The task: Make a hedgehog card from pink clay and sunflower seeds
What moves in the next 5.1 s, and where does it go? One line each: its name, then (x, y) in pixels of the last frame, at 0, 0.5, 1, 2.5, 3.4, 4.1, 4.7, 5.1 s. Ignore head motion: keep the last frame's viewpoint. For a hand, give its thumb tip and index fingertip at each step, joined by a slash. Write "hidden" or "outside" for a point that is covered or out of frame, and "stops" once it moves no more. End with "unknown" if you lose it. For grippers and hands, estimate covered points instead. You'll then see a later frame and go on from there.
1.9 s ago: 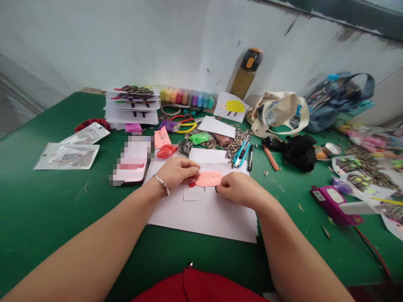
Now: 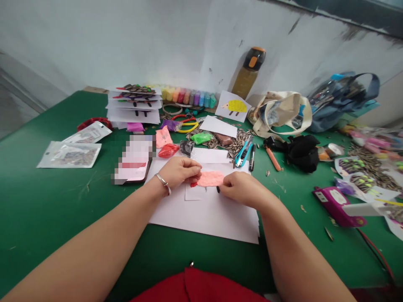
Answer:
left hand: (206, 170)/(202, 170) (205, 170)/(202, 170) (206, 170)/(202, 170) (209, 164)/(199, 175) (210, 161)/(212, 182) (212, 167)/(211, 182) (199, 157)/(198, 165) (197, 158)/(197, 168)
right hand: (226, 189)/(235, 192) (227, 190)/(236, 193) (221, 183)/(233, 193) (211, 176)/(207, 179) (214, 173)/(209, 173) (212, 173)/(204, 175) (213, 171)/(208, 175) (215, 170)/(211, 166)

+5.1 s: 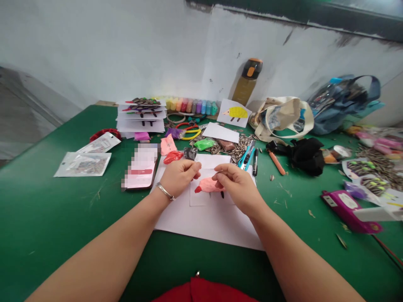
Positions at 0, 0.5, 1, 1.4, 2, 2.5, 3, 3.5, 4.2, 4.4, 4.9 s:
left hand: (202, 165)/(201, 174) (203, 167)/(200, 179) (207, 174)/(207, 176) (206, 174)/(206, 173) (205, 176)/(206, 176) (193, 163)/(195, 161) (204, 180)/(198, 185) (199, 176)/(205, 177) (196, 173)/(203, 172) (195, 170)/(199, 168) (196, 170)/(200, 167)
right hand: (219, 176)/(215, 172) (218, 176)/(218, 182) (218, 172)/(214, 174) (217, 175)/(218, 184) (215, 176)/(212, 176) (228, 167)/(226, 169) (257, 152)/(254, 155) (249, 157)/(249, 155) (250, 156)/(246, 155) (243, 160)/(241, 159) (252, 156)/(248, 157)

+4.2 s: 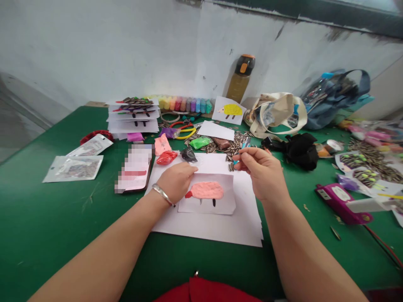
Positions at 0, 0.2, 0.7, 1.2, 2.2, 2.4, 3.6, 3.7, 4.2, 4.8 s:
left hand: (191, 172)/(198, 171) (189, 170)/(195, 168) (191, 170)/(195, 167) (192, 170)/(195, 167) (208, 169)/(212, 181) (209, 172)/(212, 180) (207, 166)/(209, 177) (205, 165)/(207, 175) (205, 167)/(206, 177) (207, 168)/(207, 180)
right hand: (244, 153)/(240, 153) (237, 158)/(235, 157) (246, 153)/(242, 155) (218, 170)/(215, 171) (213, 175)/(206, 175) (212, 176)/(204, 174) (215, 171)/(211, 174) (215, 170)/(212, 177) (208, 175)/(204, 177) (210, 174)/(205, 176)

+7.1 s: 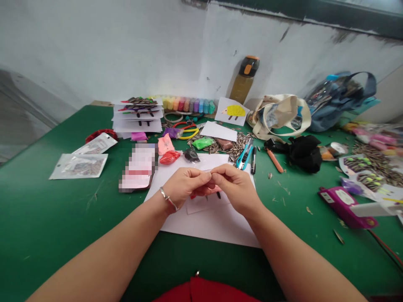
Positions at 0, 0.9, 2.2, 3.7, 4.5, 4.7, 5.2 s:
small black clay leg piece: hidden (213, 177) (207, 197) stops
left hand: (215, 173)/(215, 186) (205, 169)/(204, 178) (196, 180)/(196, 183) (191, 182)/(197, 182) (205, 193)/(206, 178) stops
right hand: (214, 175)/(210, 177) (216, 176)/(211, 174) (214, 190)/(209, 196) (216, 195)/(207, 201) (217, 200)/(212, 207) (219, 198)/(213, 205) (220, 199)/(212, 207)

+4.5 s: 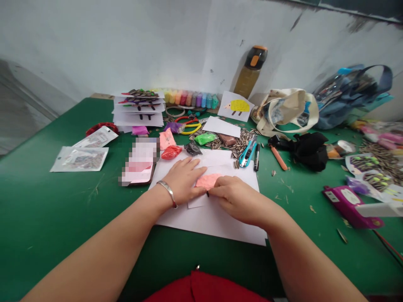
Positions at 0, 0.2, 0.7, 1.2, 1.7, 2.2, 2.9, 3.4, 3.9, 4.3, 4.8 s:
left hand: (207, 189)/(207, 173) (207, 189)/(208, 175) (208, 189)/(208, 175) (206, 183)/(204, 177) (205, 183)/(203, 178) (205, 182)/(205, 175) (204, 180)/(206, 174) (204, 179)/(206, 174) (203, 174)/(205, 169) (199, 163)/(204, 161) (193, 180)/(205, 185)
right hand: (219, 196)/(214, 203) (221, 194)/(214, 201) (222, 196)/(214, 203) (210, 188)/(215, 195) (213, 188)/(217, 198) (222, 202)/(207, 193) (220, 203)/(207, 196) (225, 201)/(210, 192) (231, 177)/(217, 174) (234, 181)/(219, 177) (228, 192)/(210, 187)

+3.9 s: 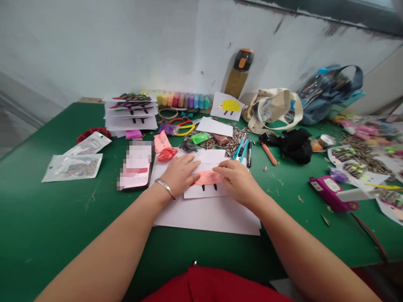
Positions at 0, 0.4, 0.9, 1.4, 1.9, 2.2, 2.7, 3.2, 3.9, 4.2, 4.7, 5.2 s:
left hand: (200, 174)/(201, 169) (194, 164)/(199, 161) (190, 181)/(202, 185) (194, 184)/(202, 189) (194, 187)/(202, 190) (196, 188)/(204, 189) (199, 188)/(205, 190) (194, 188)/(202, 190) (196, 188)/(199, 194) (198, 189)/(200, 194) (201, 192)/(197, 186) (199, 195)/(200, 184)
right hand: (226, 175)/(212, 173) (229, 178)/(214, 175) (224, 189)/(206, 186) (217, 188)/(204, 186) (230, 187)/(214, 187) (228, 189)/(214, 189) (230, 187)/(216, 189) (229, 187)/(220, 192) (229, 188)/(219, 193) (229, 187)/(219, 193) (220, 183)/(220, 190) (206, 183)/(203, 186)

